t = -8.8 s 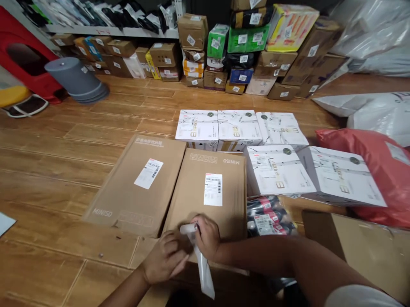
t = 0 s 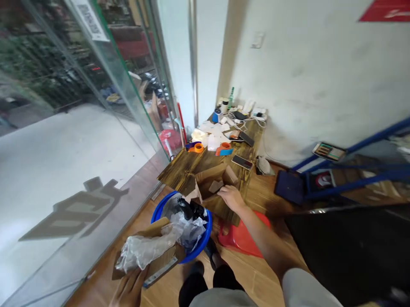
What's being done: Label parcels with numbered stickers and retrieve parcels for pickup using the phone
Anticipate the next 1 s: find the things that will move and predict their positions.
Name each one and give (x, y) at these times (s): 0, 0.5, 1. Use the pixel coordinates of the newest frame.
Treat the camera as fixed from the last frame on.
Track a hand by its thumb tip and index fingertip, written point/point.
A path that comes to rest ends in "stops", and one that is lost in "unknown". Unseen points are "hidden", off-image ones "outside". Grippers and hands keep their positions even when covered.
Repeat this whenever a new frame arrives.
open empty brown cardboard box: (211, 183) outside hidden
right hand: (220, 196)/(219, 198) outside unknown

